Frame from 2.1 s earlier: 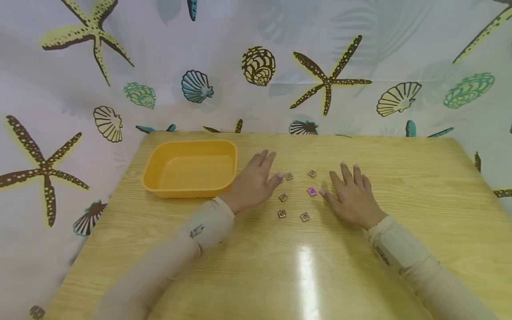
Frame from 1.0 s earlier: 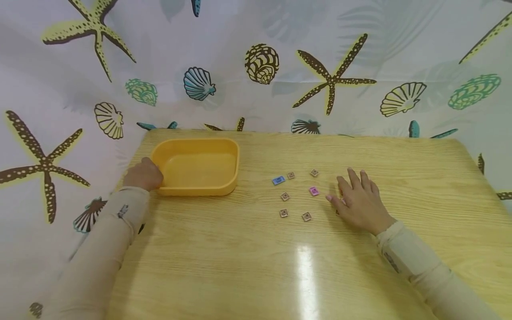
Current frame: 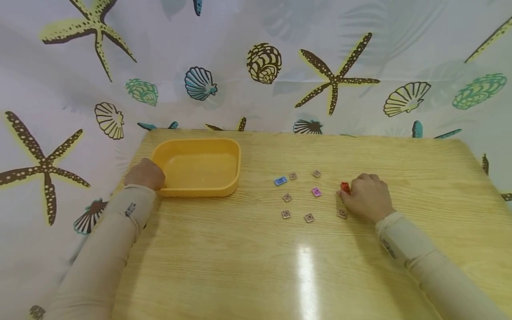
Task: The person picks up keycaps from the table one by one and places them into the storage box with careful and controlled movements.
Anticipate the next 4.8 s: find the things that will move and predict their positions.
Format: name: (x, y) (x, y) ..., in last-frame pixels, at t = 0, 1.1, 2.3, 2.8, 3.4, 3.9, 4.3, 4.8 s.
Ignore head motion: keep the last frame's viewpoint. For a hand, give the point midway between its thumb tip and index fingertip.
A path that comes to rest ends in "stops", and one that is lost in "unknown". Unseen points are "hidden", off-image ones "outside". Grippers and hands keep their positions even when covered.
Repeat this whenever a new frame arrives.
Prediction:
red rectangular keycap: (346, 188) (258, 162) (217, 179) stops
blue rectangular keycap: (280, 180) (280, 180) (280, 180) (280, 180) (282, 183) (278, 173) (235, 157) (201, 169)
right hand: (346, 196) (265, 165) (294, 170) (281, 178) (282, 182) (277, 174) (237, 160) (226, 160)

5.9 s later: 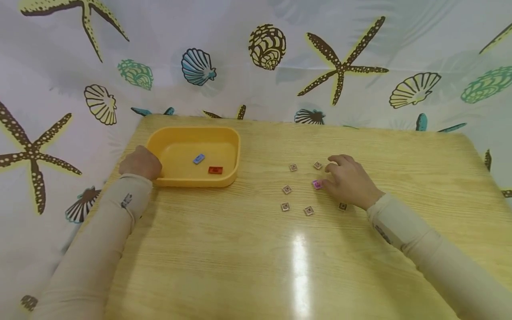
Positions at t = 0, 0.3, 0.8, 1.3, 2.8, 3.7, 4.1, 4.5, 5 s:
purple keycap: (317, 185) (317, 185) (317, 186) (279, 162) hidden hidden hidden hidden hidden
clear whitish keycap: hidden hidden hidden hidden hidden (351, 194) (346, 191) (312, 167) (267, 156)
right hand: (321, 176) (319, 186) (317, 183) (281, 164) (323, 173) (352, 198) (348, 193) (311, 171) (227, 158)

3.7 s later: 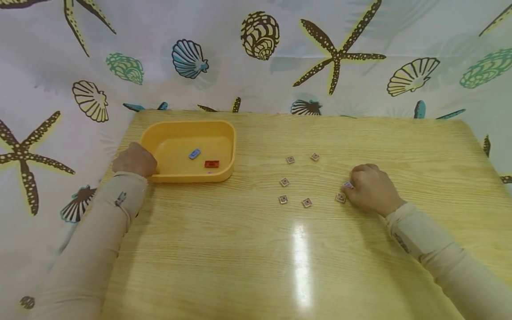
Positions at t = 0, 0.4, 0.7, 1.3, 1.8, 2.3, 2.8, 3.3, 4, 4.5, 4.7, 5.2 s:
clear whitish keycap: (348, 186) (343, 183) (308, 159) (262, 150) (220, 141) stops
brown square keycap: (340, 197) (340, 197) (340, 197) (340, 197) (340, 197) (340, 197) (340, 197) (341, 197) (281, 156) (219, 145) (211, 143) (212, 142)
right hand: (350, 189) (346, 185) (308, 164) (222, 153) (245, 150) (324, 169) (340, 197) (340, 198) (282, 162) (223, 152) (216, 150) (250, 147)

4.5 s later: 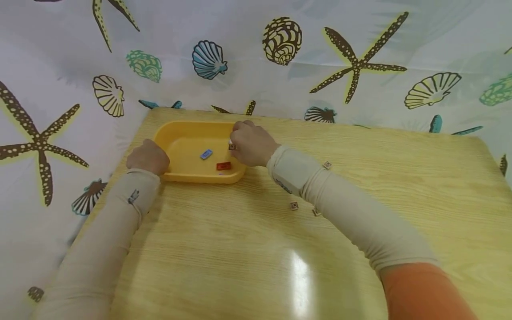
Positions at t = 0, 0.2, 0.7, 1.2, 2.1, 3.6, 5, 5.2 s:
brown square keycap: (232, 147) (224, 144) (220, 143) stops
brown square keycap: (327, 165) (327, 165) hidden hidden (328, 165) hidden (227, 146) (227, 146)
right hand: (237, 154) (231, 152) (264, 150) (324, 160) (330, 167) (232, 147) (302, 165) (302, 167)

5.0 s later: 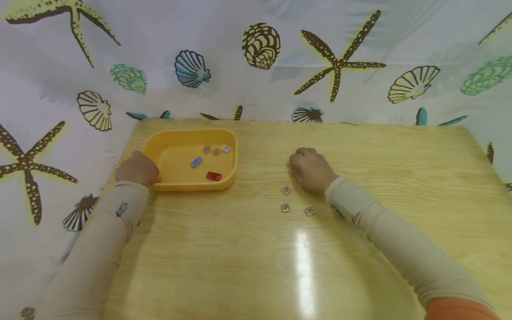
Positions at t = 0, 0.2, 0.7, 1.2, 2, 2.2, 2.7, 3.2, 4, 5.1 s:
brown square keycap: (292, 165) (292, 166) (293, 167) (265, 157) (218, 152) (226, 164) stops
brown square keycap: (286, 190) (286, 190) (286, 190) (286, 190) (286, 190) (286, 190) (286, 190) (286, 190) (288, 188) (248, 164)
right hand: (290, 165) (291, 167) (292, 170) (266, 161) (222, 156) (221, 154) (263, 161) (289, 181) (288, 189) (250, 169)

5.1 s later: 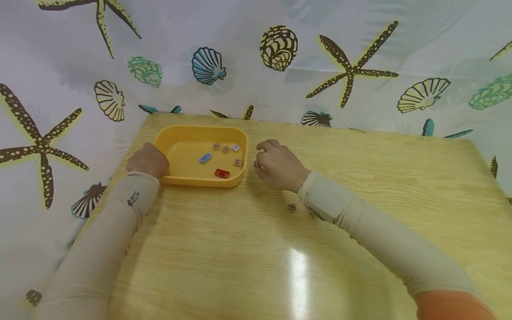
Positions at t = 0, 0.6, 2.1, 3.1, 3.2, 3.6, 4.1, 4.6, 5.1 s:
brown square keycap: (257, 164) (227, 158) (232, 164) stops
brown square keycap: hidden hidden hidden (317, 210) (316, 210) (304, 195) (273, 175) (260, 172) (247, 169)
right hand: (261, 167) (230, 161) (311, 205) (314, 209) (314, 207) (305, 197) (275, 178) (242, 166) (231, 164)

